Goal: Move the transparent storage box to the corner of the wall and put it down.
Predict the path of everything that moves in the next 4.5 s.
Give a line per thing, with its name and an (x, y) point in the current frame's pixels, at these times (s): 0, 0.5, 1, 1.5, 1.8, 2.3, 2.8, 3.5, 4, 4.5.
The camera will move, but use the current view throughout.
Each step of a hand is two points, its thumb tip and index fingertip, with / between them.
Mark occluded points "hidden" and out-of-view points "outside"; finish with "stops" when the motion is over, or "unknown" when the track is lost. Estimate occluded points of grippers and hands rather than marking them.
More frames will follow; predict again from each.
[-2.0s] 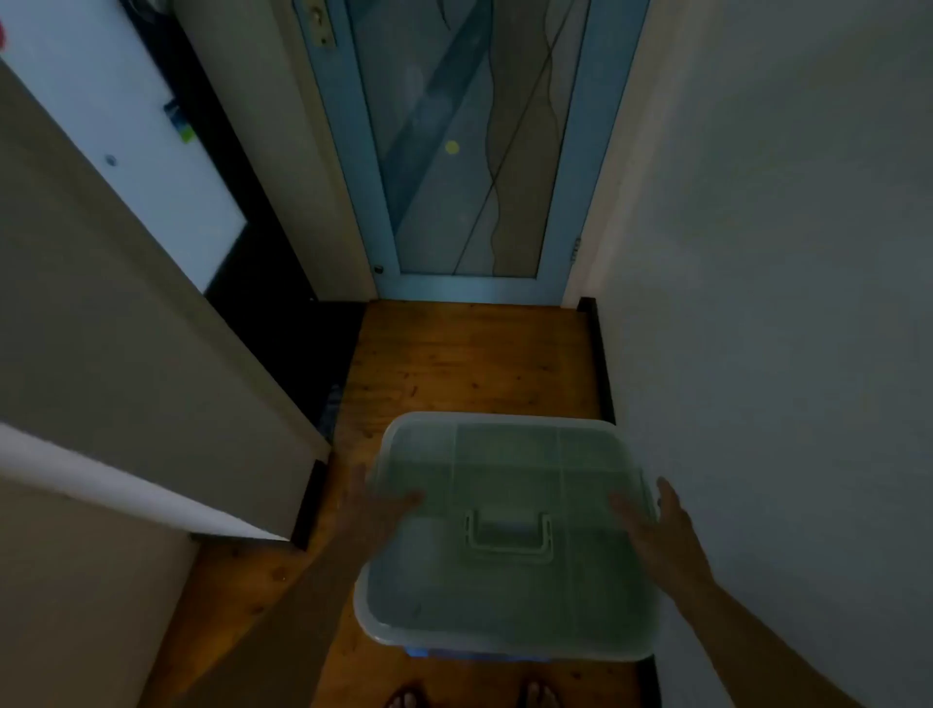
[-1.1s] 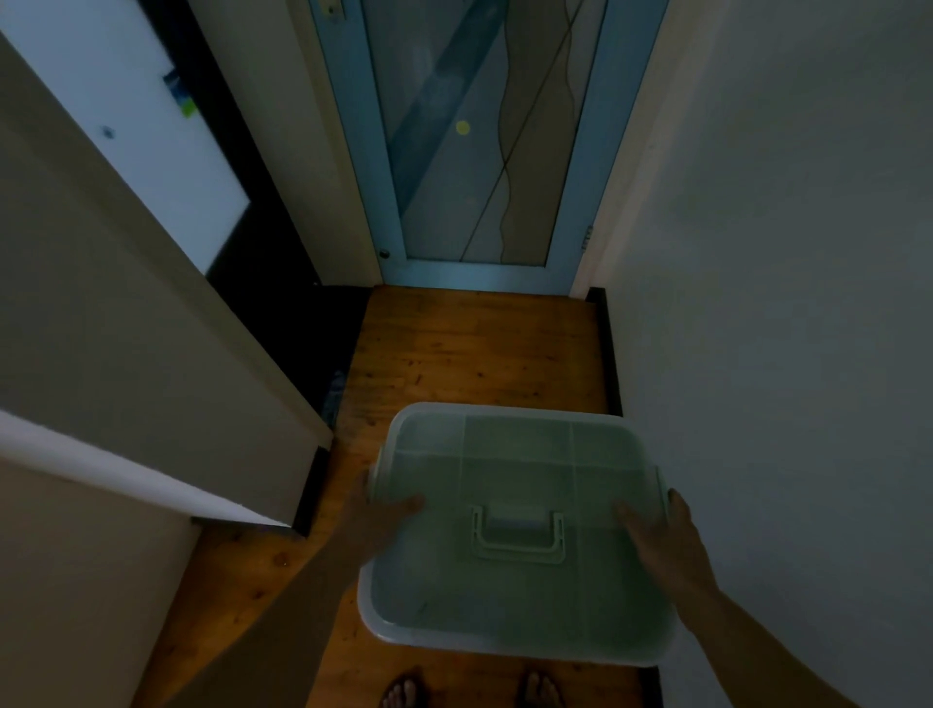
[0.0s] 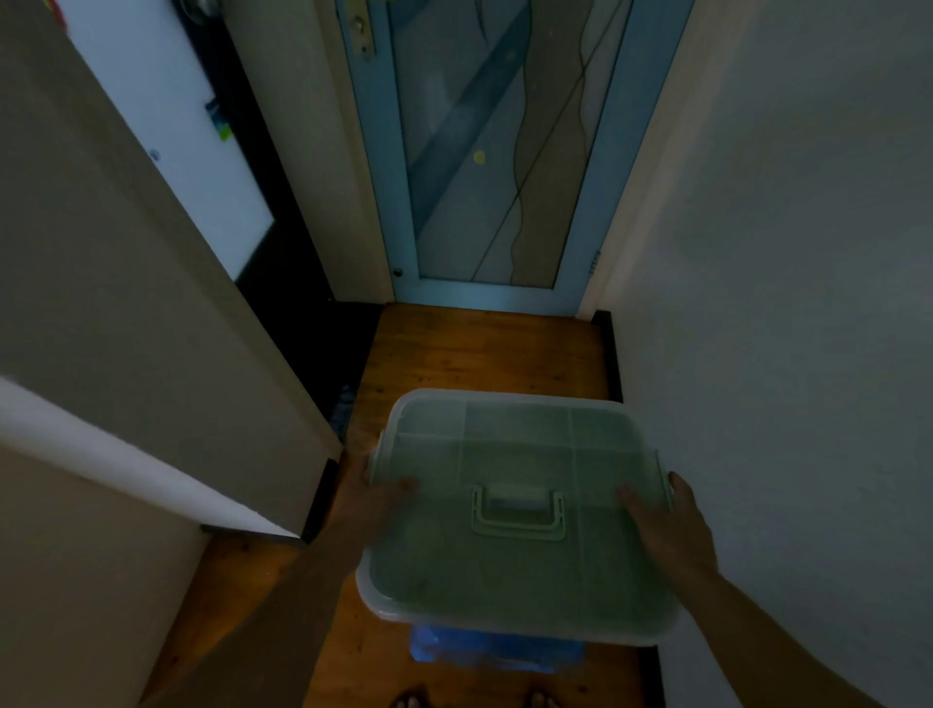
transparent storage box with green tray: (518, 512) (501, 478) (445, 479) (393, 512) (373, 575) outside outside outside hidden hidden
left hand: (422, 478)/(393, 456) (382, 430)/(350, 420) (295, 409)/(301, 414) (211, 437)/(231, 447) (143, 519)/(173, 520) outside outside unknown
right hand: (618, 481)/(667, 470) (611, 436)/(666, 426) (574, 428)/(633, 414) (535, 437)/(594, 415) (521, 461)/(553, 442) (437, 520)/(484, 472) (199, 646)/(293, 552) outside unknown

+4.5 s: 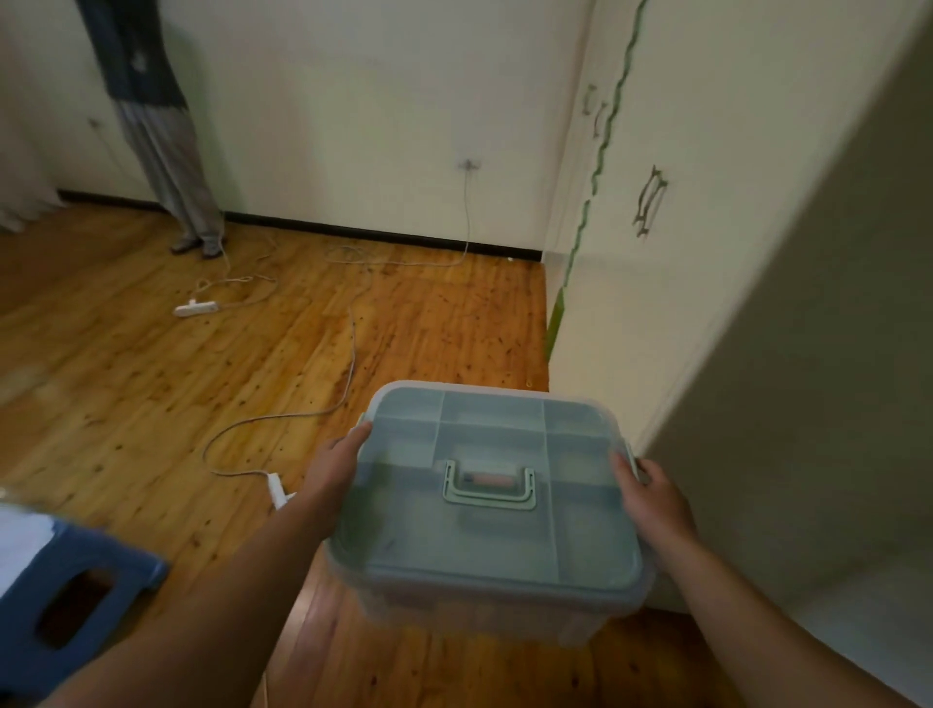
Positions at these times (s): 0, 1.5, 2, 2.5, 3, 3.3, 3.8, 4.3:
transparent storage box with green tray: (491, 499) (443, 286) (456, 246) (463, 219) (464, 192) (474, 183) (492, 169) (495, 155)
left hand: (367, 418)/(364, 437) (372, 246)/(374, 264) (395, 214)/(400, 230) (408, 191)/(412, 207) (418, 166)/(418, 181) (432, 158)/(435, 171) (452, 149)/(454, 160) (461, 135)/(466, 144)
right hand: (614, 450)/(625, 459) (515, 251)/(528, 268) (517, 217)/(526, 234) (514, 194)/(523, 211) (511, 170)/(520, 187) (518, 163)/(526, 179) (532, 151)/(537, 166) (533, 140)/(536, 155)

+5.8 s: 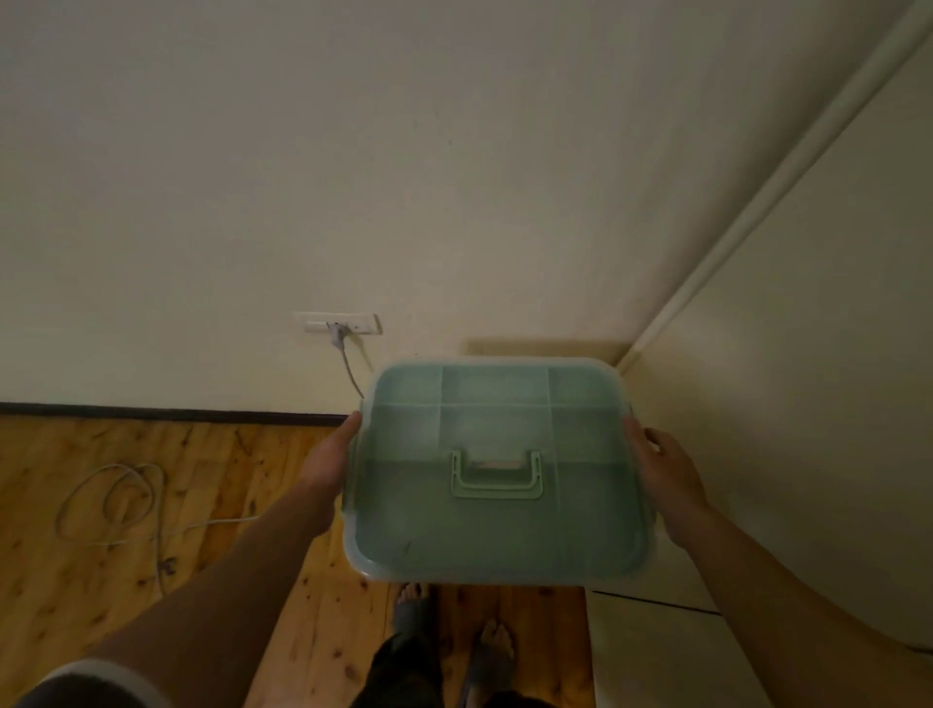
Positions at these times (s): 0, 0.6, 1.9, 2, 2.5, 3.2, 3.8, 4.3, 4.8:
transparent storage box with green tray: (497, 472) (484, 450) (483, 472) (482, 472) (482, 468) stops
left hand: (358, 410)/(372, 432) (374, 390)/(373, 414) (412, 442)/(414, 454) (412, 443)/(414, 456) (416, 440)/(416, 453) (419, 447)/(417, 460) (422, 444)/(422, 455) (446, 438)/(444, 448) (463, 415)/(457, 407)
right hand: (629, 416)/(637, 425) (601, 403)/(606, 422) (550, 446)/(545, 456) (546, 446)/(540, 457) (539, 443)/(538, 455) (543, 449)/(545, 458) (539, 453)/(544, 459) (528, 438)/(534, 442) (515, 409)/(526, 404)

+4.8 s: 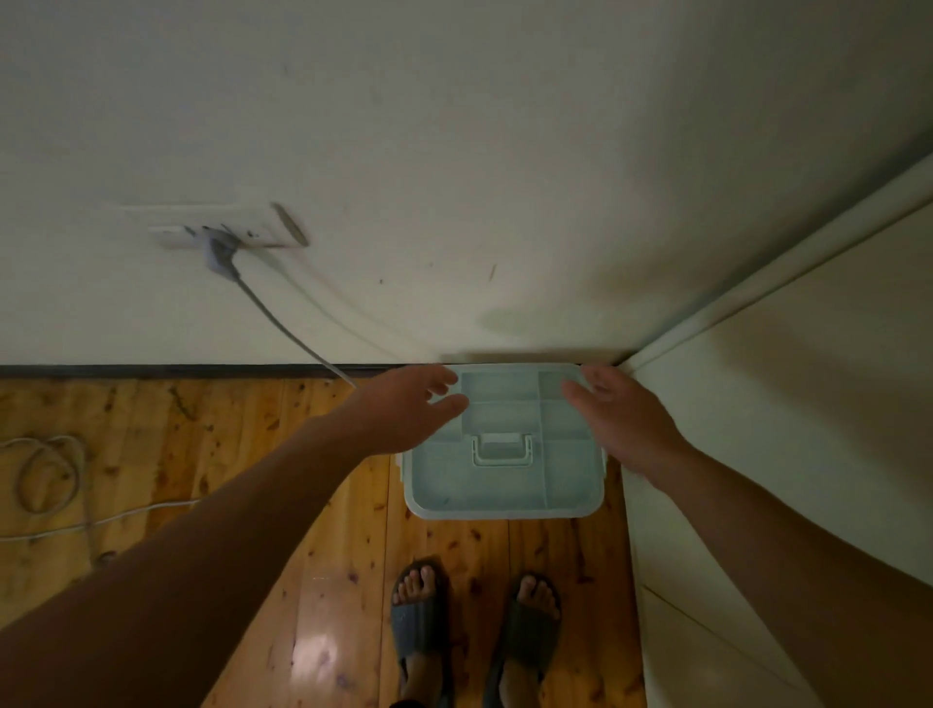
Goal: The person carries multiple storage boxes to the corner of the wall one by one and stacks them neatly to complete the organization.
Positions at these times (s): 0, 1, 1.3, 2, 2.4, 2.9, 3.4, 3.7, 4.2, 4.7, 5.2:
left hand: (466, 394)/(456, 375) outside unknown
right hand: (563, 377)/(579, 361) outside unknown

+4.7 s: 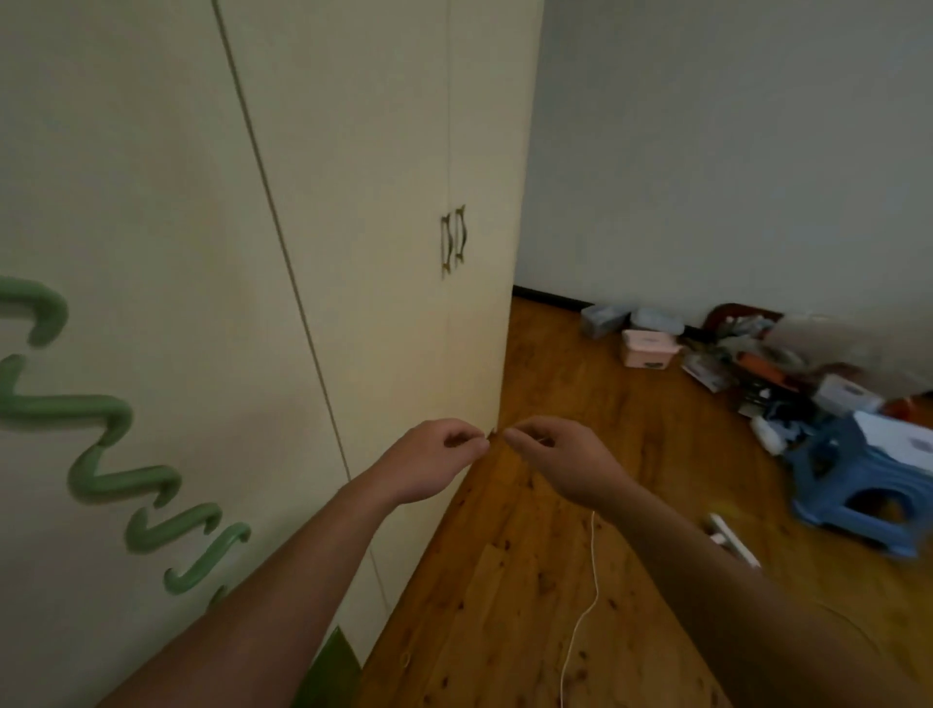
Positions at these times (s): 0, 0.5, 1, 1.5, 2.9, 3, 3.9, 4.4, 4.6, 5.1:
left hand: (489, 435)/(489, 432) (597, 350)/(594, 360) (659, 314)/(655, 322) (643, 256)/(640, 266) (716, 213)/(713, 222) (722, 211)/(718, 220) (713, 186)/(711, 191) (715, 181)/(712, 186) (720, 180)/(717, 186) (709, 189)/(707, 195)
right hand: (505, 428)/(502, 428) (622, 361)/(615, 364) (683, 323)/(675, 330) (665, 262)/(662, 269) (766, 209)/(760, 214) (769, 209)/(764, 213) (750, 183)/(746, 189) (744, 178)/(741, 184) (748, 179)/(745, 185) (737, 195)/(735, 199)

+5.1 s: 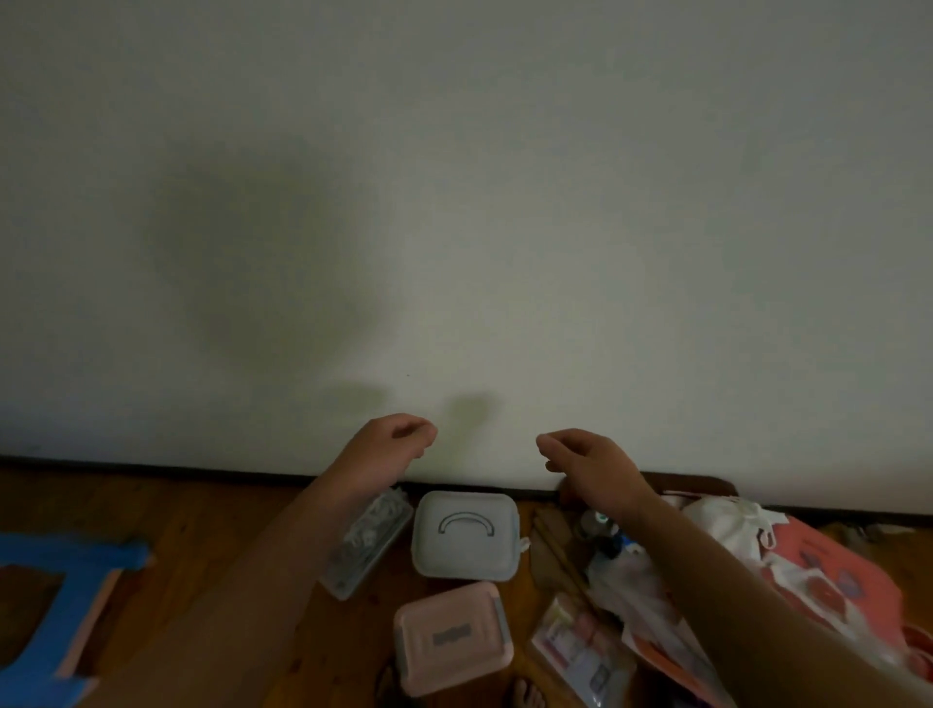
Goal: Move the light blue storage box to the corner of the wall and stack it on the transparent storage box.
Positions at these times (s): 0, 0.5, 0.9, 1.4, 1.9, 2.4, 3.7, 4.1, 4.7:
light blue storage box with arched handle: (465, 534) (465, 534) (465, 534) (465, 534) (465, 534) (466, 533) (465, 512) (446, 496) (401, 496)
left hand: (434, 423)/(437, 427) (419, 459)/(423, 467) (427, 485)/(424, 484) (425, 516)/(424, 512) (425, 527)/(419, 520) (432, 522)/(425, 516) (417, 498)/(406, 495) (389, 487)/(375, 484) (327, 497)/(311, 499)
right hand: (537, 436)/(534, 446) (515, 459)/(512, 467) (505, 489)/(506, 492) (499, 517)/(507, 523) (492, 529)/(523, 522) (493, 521)/(522, 518) (504, 497)/(528, 491) (487, 478)/(516, 466) (444, 464)/(475, 445)

